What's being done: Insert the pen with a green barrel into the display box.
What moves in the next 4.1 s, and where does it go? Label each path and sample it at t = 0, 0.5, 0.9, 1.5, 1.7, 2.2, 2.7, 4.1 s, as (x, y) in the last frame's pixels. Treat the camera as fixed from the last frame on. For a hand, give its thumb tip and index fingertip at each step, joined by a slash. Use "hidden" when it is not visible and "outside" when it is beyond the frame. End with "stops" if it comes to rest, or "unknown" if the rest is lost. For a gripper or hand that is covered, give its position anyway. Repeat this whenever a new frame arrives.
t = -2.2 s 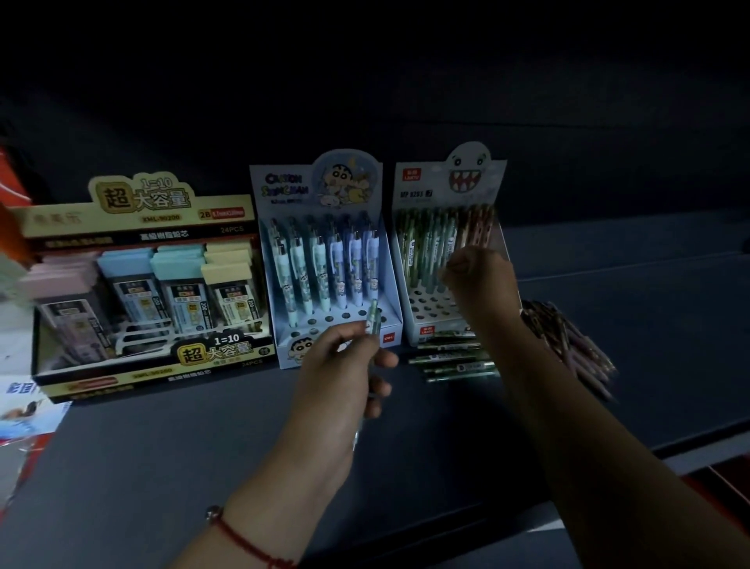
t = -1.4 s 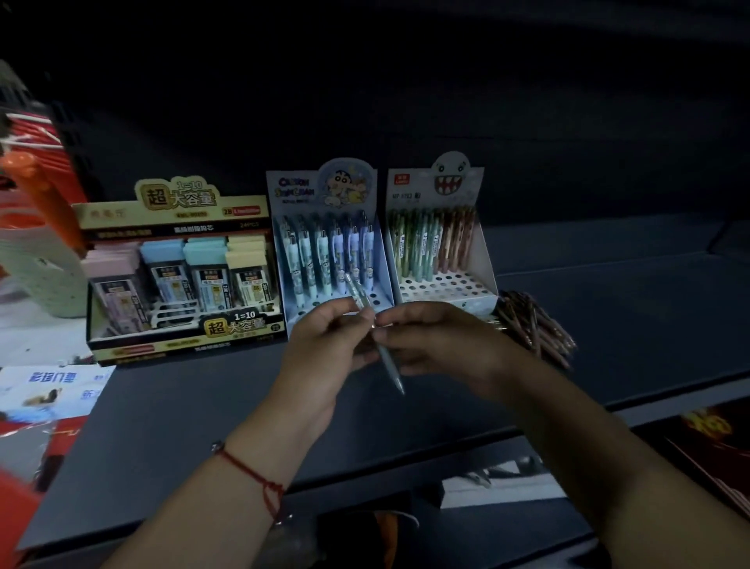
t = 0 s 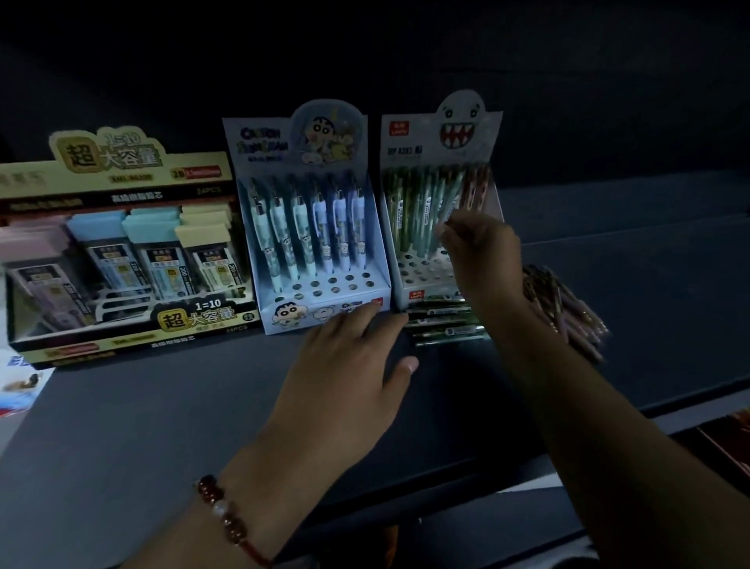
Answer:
light teal pen: (446, 211) (448, 215) (434, 219) (436, 223) (436, 223) (436, 223) (436, 223) hidden
green barrel pen: hidden hidden hidden hidden hidden (478, 371) outside (425, 222)
green barrel pen: hidden hidden hidden hidden hidden (455, 362) (351, 445) (332, 340)
light teal pen: hidden hidden hidden hidden (479, 354) (461, 374) (347, 480) (325, 361)
left hand: (415, 342)/(407, 288) (412, 351)/(405, 297) (410, 358)/(402, 303) (401, 362)/(393, 307) (403, 374)/(393, 316) (396, 428)/(387, 359) (328, 373)/(361, 397) (338, 291)/(345, 298)
right hand: (442, 224)/(446, 251) (443, 225)/(447, 252) (429, 240)/(427, 256) (455, 297)/(442, 270) (473, 351)/(458, 323) (450, 372)/(455, 360) (384, 469)/(340, 488) (428, 219)/(432, 232)

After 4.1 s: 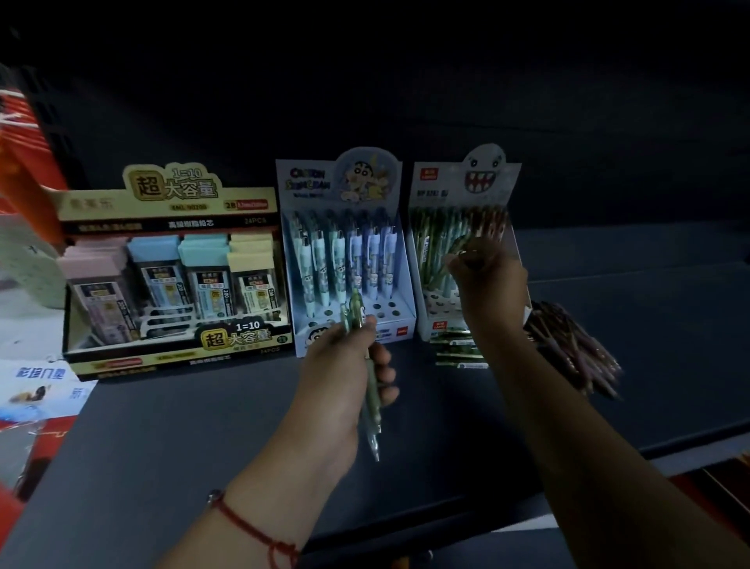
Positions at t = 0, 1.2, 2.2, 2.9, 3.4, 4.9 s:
green barrel pen: (454, 258) (433, 258) hidden hidden hidden hidden
green barrel pen: (368, 364) (358, 345) (484, 265) (435, 261) (427, 258) (427, 261)
light teal pen: (362, 382) (359, 372) (354, 411) (356, 388) (359, 385) (536, 360)
left hand: (376, 318)/(382, 325) (362, 316)/(376, 315) (365, 345)/(369, 351) (363, 335)/(371, 334) (366, 340)/(373, 340) (485, 416)/(471, 355)
right hand: (453, 255)/(457, 266) (379, 351)/(370, 335) (455, 292)/(473, 291) (436, 283)/(430, 287) (447, 287)/(431, 297) (515, 378)/(530, 388)

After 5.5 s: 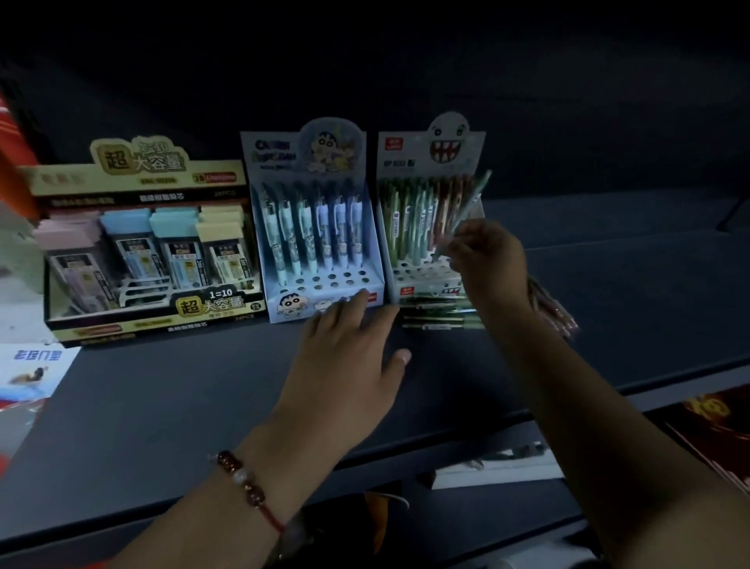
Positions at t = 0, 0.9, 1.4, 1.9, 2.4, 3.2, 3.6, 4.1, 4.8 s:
light teal pen: (463, 215) (431, 225) (433, 233) (433, 233) (433, 233) hidden hidden hidden hidden
light teal pen: hidden hidden hidden hidden (446, 360) (456, 485) (457, 441) (468, 317) (435, 225)
green barrel pen: hidden hidden hidden (452, 330) (442, 338) (423, 382) (292, 339) (361, 381) (339, 348)
green barrel pen: hidden hidden hidden (448, 337) (438, 346) (381, 383) (276, 350) (350, 386) (325, 351)
left hand: (406, 338)/(395, 283) (401, 334)/(388, 284) (407, 356)/(395, 305) (393, 381)/(378, 326) (391, 376)/(375, 322) (400, 324)/(419, 338) (270, 294)/(295, 301) (347, 309)/(368, 336) (347, 298)/(359, 300)
right hand: (442, 239)/(447, 239) (438, 250)/(431, 244) (454, 338)/(450, 301) (453, 337)/(447, 314) (433, 354)/(442, 343) (385, 371)/(373, 431) (420, 397)/(401, 398) (448, 297)/(441, 299) (427, 235)/(429, 246)

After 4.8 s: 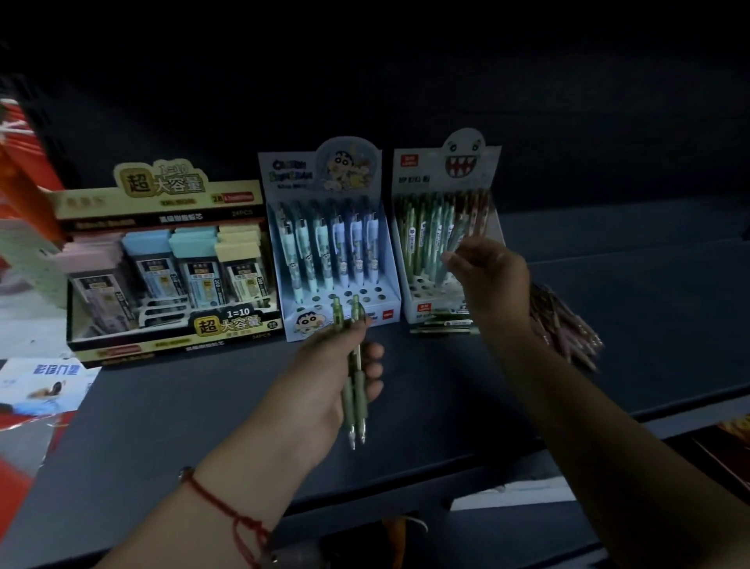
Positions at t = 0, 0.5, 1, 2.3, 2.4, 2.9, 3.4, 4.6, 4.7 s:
light teal pen: (455, 243) (444, 247) (433, 254) hidden hidden hidden hidden hidden hidden
green barrel pen: (359, 370) (349, 375) (348, 359) (447, 275) (454, 237) (434, 248) (421, 248) hidden hidden
green barrel pen: (345, 373) (336, 378) (326, 370) (338, 363) (336, 362) (327, 356) (328, 359) (387, 337) (416, 315)
left hand: (366, 318)/(378, 320) (356, 323)/(368, 324) (337, 321)/(344, 326) (348, 312)/(359, 325) (346, 308)/(358, 320) (337, 303)/(351, 314) (342, 308)/(351, 320) (338, 322)/(350, 303) (359, 344)/(358, 309)
right hand: (445, 252)/(447, 263) (438, 257)/(438, 273) (336, 339)/(339, 313) (449, 234)/(450, 233) (456, 222)/(458, 221) (442, 232)/(450, 253) (435, 242)/(434, 263) (372, 322)/(373, 319) (401, 298)/(409, 292)

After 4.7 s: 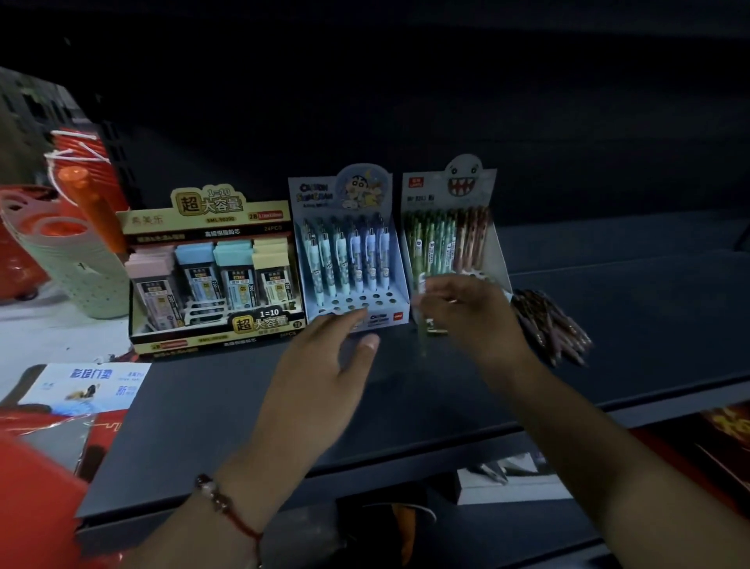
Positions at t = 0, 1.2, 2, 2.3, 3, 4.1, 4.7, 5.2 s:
green barrel pen: (422, 311) (426, 263) hidden hidden hidden hidden hidden hidden
green barrel pen: hidden hidden (461, 334) (453, 351) (487, 403) (449, 259) (434, 265) hidden
green barrel pen: hidden hidden (458, 339) (445, 354) (347, 409) (369, 362) (366, 367) (366, 361)
green barrel pen: hidden hidden (448, 345) (434, 357) (335, 404) (357, 355) stops
left hand: (376, 332)/(374, 305) (407, 356)/(392, 305) (421, 382)/(402, 329) (409, 383)/(389, 335) (346, 352)/(360, 366) (377, 327)/(380, 324) (376, 332)/(376, 330) (369, 326)/(381, 330)
right hand: (410, 297)/(416, 292) (428, 269)/(431, 287) (448, 346)/(455, 323) (435, 354)/(434, 353) (448, 366)/(451, 385) (449, 255)/(451, 259) (434, 261)/(438, 279) (376, 321)/(369, 331)

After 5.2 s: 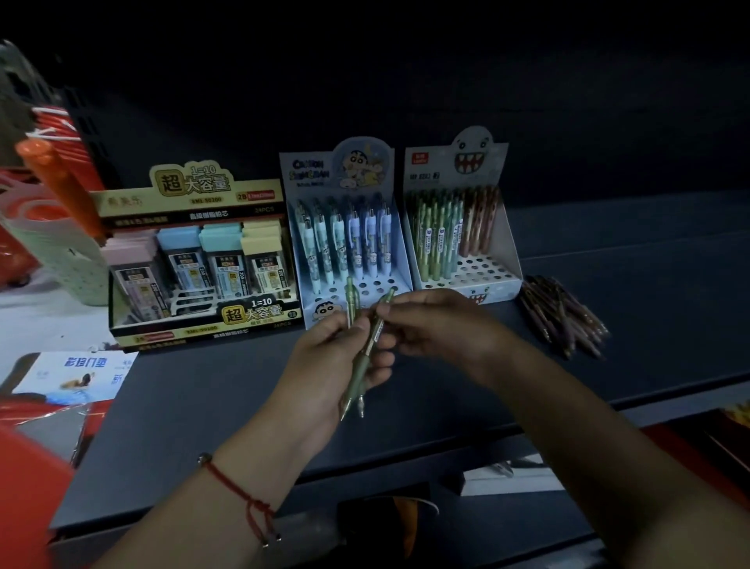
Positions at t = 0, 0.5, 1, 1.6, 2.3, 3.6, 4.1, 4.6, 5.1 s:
green barrel pen: (367, 354) (470, 273) (447, 258) (432, 253) (431, 257) hidden hidden hidden hidden
green barrel pen: (355, 346) (349, 329) (349, 332) (345, 331) (346, 330) (480, 247) (442, 253) stops
left hand: (369, 316)/(382, 320) (360, 315)/(374, 313) (353, 318)/(362, 316) (346, 320)/(353, 310) (349, 331)/(345, 305) (443, 350)/(433, 296) (438, 352)/(429, 300) (429, 359)/(419, 305) (531, 384)/(513, 327)
right hand: (378, 310)/(369, 321) (488, 243)/(484, 253) (454, 237)/(453, 245) (431, 238)/(433, 246) (437, 266)/(432, 271) (486, 224)/(485, 230) (441, 233)/(446, 244) (446, 277)/(451, 255) (536, 366)/(554, 317)

